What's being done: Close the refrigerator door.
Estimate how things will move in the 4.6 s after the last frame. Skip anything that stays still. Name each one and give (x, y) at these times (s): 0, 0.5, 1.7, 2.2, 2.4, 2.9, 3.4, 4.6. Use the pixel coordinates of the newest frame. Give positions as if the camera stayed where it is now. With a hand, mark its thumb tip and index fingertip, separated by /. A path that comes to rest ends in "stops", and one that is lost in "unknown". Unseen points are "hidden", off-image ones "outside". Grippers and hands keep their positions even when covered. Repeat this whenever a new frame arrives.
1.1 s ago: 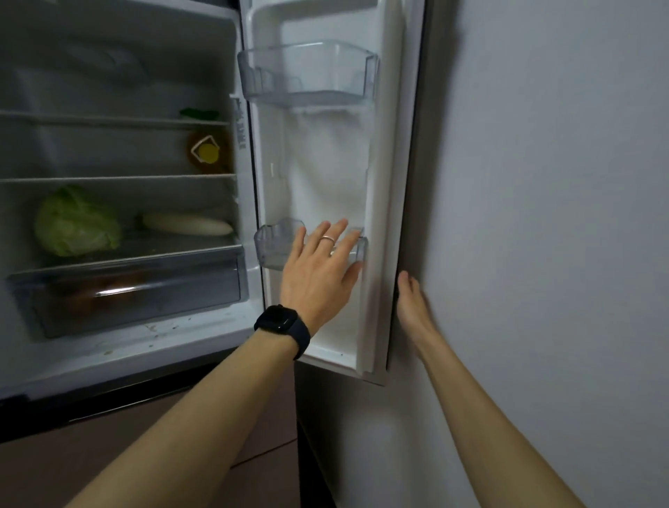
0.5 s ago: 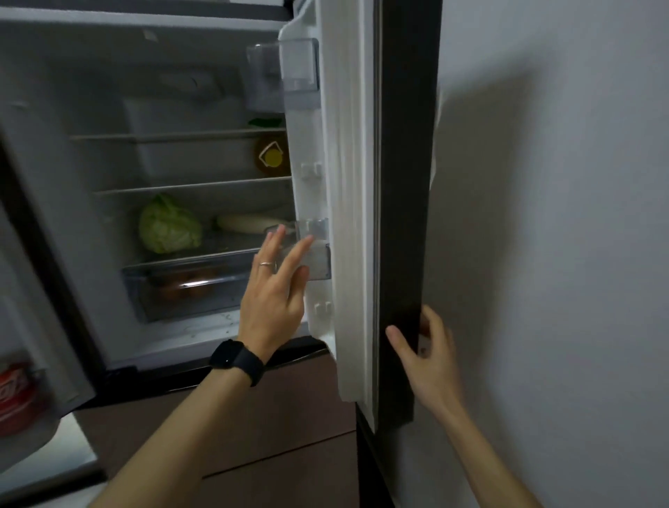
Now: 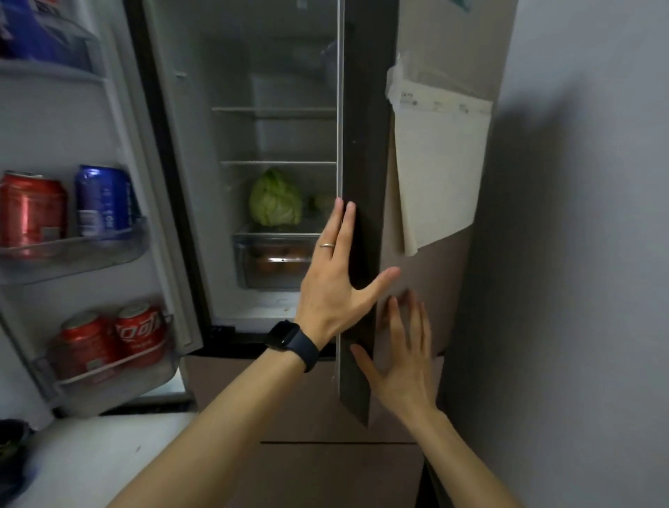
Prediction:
refrigerator door with one paper sheet and empty bins: (416, 204) (411, 187) (288, 338) stops
refrigerator door with torn papers and soda can bins: (84, 209) (84, 209) (84, 209) (84, 209) (84, 209) (58, 218) (140, 231) (221, 184)
left hand: (394, 268)/(349, 203) (326, 231)/(306, 191) (138, 360)/(139, 327) outside outside outside/(5, 332) (106, 374)/(97, 375) (302, 219)/(283, 174)
right hand: (352, 347)/(397, 295) (312, 307)/(339, 269) (228, 375)/(218, 342) outside/(0, 338) outside (15, 416)/(42, 350) (188, 389)/(214, 341) (285, 318)/(315, 275)

